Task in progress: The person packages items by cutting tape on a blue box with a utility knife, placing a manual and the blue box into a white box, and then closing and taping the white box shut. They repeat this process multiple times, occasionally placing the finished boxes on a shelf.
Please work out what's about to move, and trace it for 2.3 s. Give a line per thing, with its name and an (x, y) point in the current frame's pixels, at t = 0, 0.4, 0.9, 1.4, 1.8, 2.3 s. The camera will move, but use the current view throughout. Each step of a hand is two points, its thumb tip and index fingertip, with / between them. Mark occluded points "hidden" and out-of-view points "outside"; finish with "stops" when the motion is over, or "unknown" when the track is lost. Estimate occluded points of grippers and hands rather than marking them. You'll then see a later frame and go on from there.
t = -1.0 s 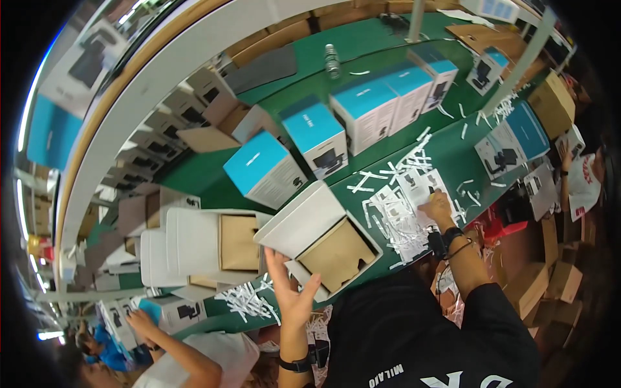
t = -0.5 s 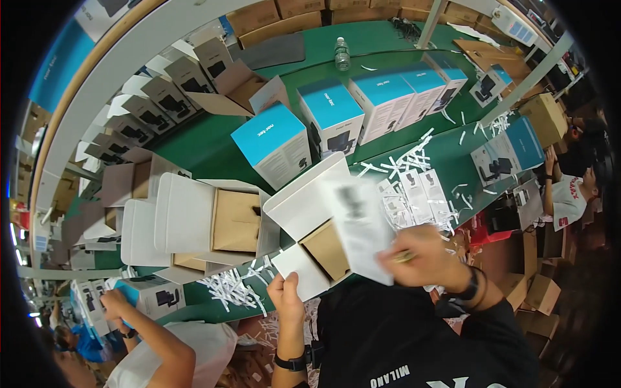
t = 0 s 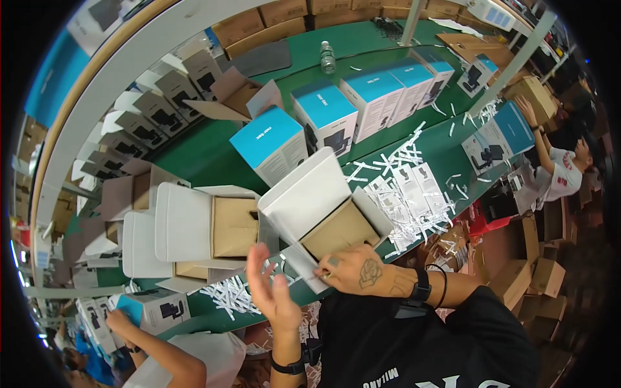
white printed manual: (304, 267) (294, 256) hidden hidden hidden hidden
yellow utility knife: (422, 221) (434, 205) (446, 186) (380, 222) (374, 208) (372, 203)
left hand: (283, 270)/(261, 248) (293, 251)/(263, 228) (315, 284)/(297, 271) (367, 259)/(341, 226) (374, 256)/(345, 225) (373, 257)/(345, 223)
right hand: (324, 272)/(327, 265) (334, 284)/(324, 273) (416, 204)/(414, 190) (374, 233)/(378, 217) (376, 213)/(377, 204) (374, 210)/(373, 200)

